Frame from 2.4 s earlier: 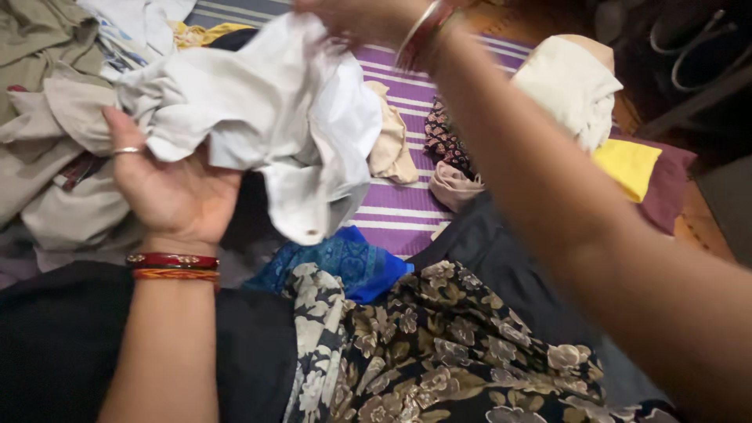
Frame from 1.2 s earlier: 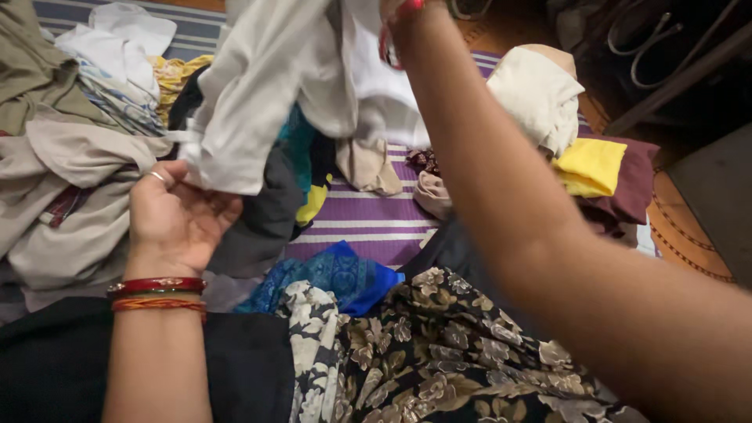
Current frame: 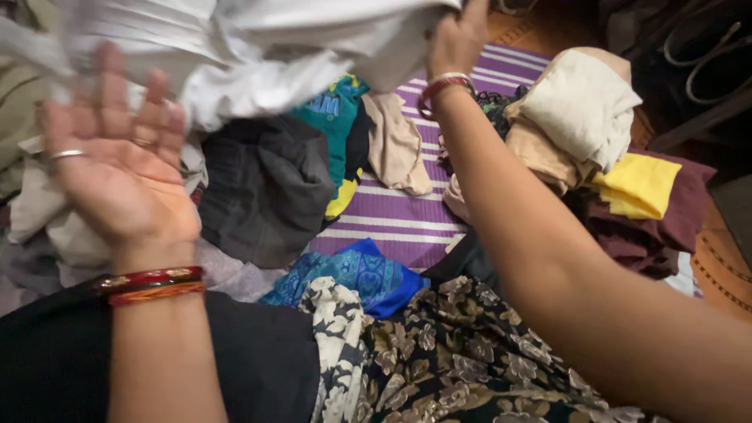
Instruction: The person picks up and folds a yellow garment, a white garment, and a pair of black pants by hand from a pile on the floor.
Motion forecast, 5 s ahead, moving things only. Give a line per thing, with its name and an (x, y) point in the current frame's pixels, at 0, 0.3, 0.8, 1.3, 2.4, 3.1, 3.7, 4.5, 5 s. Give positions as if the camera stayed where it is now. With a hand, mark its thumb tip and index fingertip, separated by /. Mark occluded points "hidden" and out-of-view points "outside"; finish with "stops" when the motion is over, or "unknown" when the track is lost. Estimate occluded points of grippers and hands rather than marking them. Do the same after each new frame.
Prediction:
white pants: (253, 53) (287, 86) (292, 83) (247, 102) (243, 94) (262, 90) (253, 78) (272, 105) (290, 104)
left hand: (41, 118)/(78, 65) (91, 124)/(129, 102) (317, 163)/(284, 109) (244, 106)/(243, 154) (304, 175)/(271, 126) (285, 120)/(278, 124) (306, 140)/(271, 99) (252, 141)/(242, 113) (310, 148)/(289, 114)
right hand: (452, 19)/outside (415, 88)/(429, 80) (445, 71)/(432, 73) outside (309, 103)/(309, 118) (341, 64)/(296, 81) (311, 66)/(306, 71) (306, 122)/(311, 109) (350, 70)/(344, 64)

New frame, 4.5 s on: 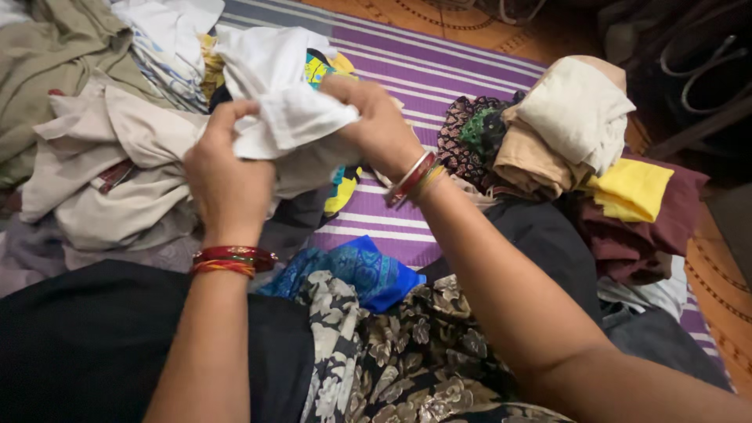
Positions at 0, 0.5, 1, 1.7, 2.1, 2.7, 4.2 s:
white pants: (280, 106) (296, 105) (283, 111) (278, 106) (278, 114) (283, 120) (283, 127)
left hand: (259, 139)/(251, 113) (314, 147)/(295, 114) (266, 138)/(267, 106) (298, 146)/(280, 112) (254, 128)/(254, 108) (258, 130)/(254, 119) (305, 147)/(300, 109)
right hand: (311, 123)/(316, 111) (354, 75)/(348, 70) (315, 111)/(321, 78) (323, 98)/(330, 71) (311, 139)/(308, 104) (310, 167)/(297, 122) (322, 101)/(329, 73)

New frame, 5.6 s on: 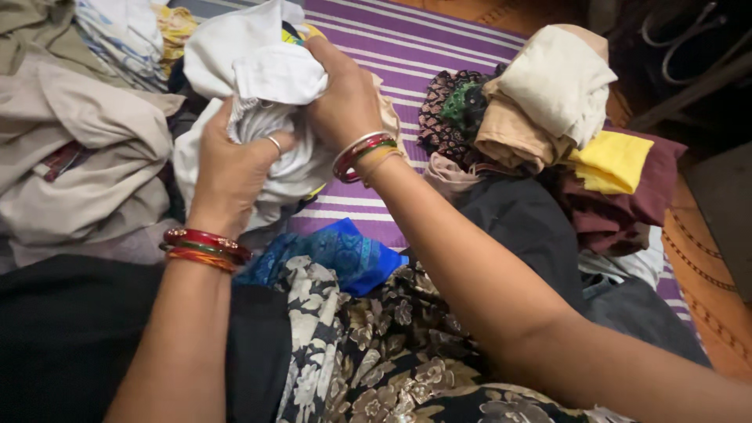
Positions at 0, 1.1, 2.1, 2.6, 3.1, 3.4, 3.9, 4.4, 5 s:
white pants: (253, 100) (260, 111) (276, 104) (258, 119) (293, 112) (321, 145) (338, 181) (335, 185) (354, 191)
left hand: (284, 136)/(275, 98) (278, 116)/(284, 86) (185, 83)/(195, 85) (107, 89)/(164, 78) (172, 128)/(186, 85) (341, 203)/(334, 212) (410, 290)/(397, 256) (305, 254)/(300, 185) (251, 223)/(245, 192)
right hand: (296, 71)/(300, 50) (345, 39)/(332, 57) outside (410, 87)/(402, 93) unknown

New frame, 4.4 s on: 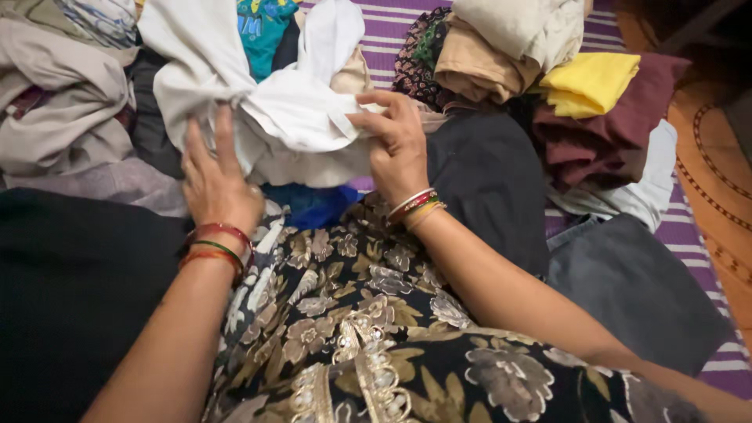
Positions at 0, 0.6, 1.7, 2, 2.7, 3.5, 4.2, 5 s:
white pants: (259, 106) (253, 96) (256, 118) (259, 114) (242, 91) outside outside outside
left hand: (253, 186)/(224, 108) (154, 133)/(123, 90) (176, 165)/(177, 124) (230, 170)/(243, 157) (226, 172)/(220, 123) unknown
right hand: (373, 137)/(349, 116) (402, 100)/(404, 88) (358, 107)/(358, 81) (318, 146)/(308, 108) (282, 156)/(269, 143) outside unknown

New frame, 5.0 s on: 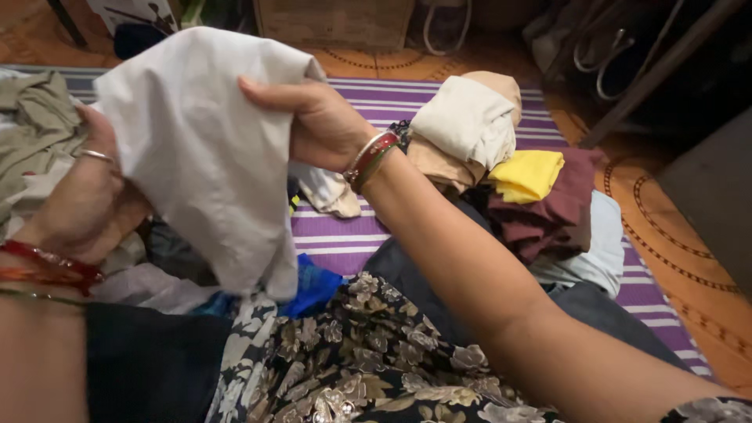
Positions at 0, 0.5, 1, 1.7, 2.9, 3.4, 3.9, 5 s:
white pants: (206, 147) (198, 164) (206, 196) (170, 152) (274, 226) (245, 224) (254, 210) (319, 241)
left hand: (88, 103)/(170, 98) (106, 90)/(169, 94) (142, 130)/(165, 128) (173, 187)/(189, 167) (236, 212)/(254, 189) (189, 205)/(217, 182) (207, 213)/(202, 188) (292, 234)/(276, 200)
right hand: (253, 85)/(229, 77) (253, 98)/(221, 105) (260, 97)/(227, 108) (253, 110)/(246, 30) (286, 185)/(310, 120) (300, 173)/(295, 163) (297, 187)/(298, 174) (337, 234)/(332, 225)

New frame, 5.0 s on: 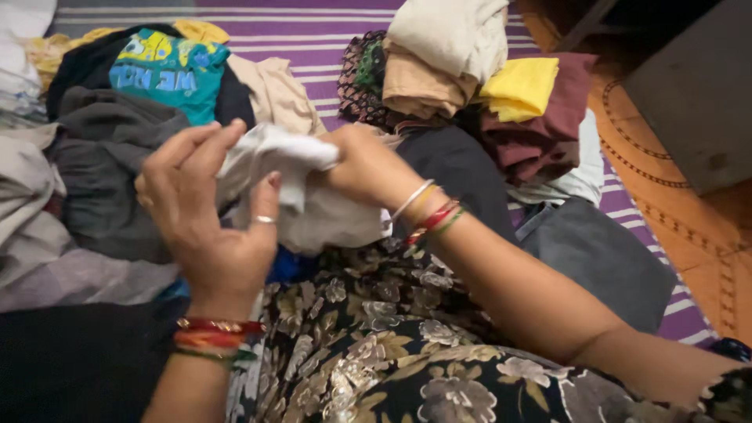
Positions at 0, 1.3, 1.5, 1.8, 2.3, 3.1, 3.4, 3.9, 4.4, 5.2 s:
white pants: (300, 188) (639, 4) (570, 37) (556, 57) (544, 70) stops
teal cartoon-print shirt: (170, 74) (170, 74) (170, 74) (170, 74) (170, 74) (170, 74) (170, 74) (155, 64) outside outside
left hand: (268, 183)/(240, 142) (517, 93)/(520, 58) (504, 65)/(507, 37) (475, 71)/(481, 56) (424, 61)/(427, 49) outside/(38, 97) (15, 96)/(64, 87) (35, 90)/(81, 77) (48, 73)/(81, 47) (451, 64)/(456, 13)
right hand: (316, 175)/(307, 164) (684, 5)/outside (534, 69)/(517, 22) (506, 98)/(493, 52) (465, 101)/(486, 60) (182, 120)/(177, 99) (169, 63)/(193, 62) (141, 66)/(147, 54) (157, 3)/outside outside

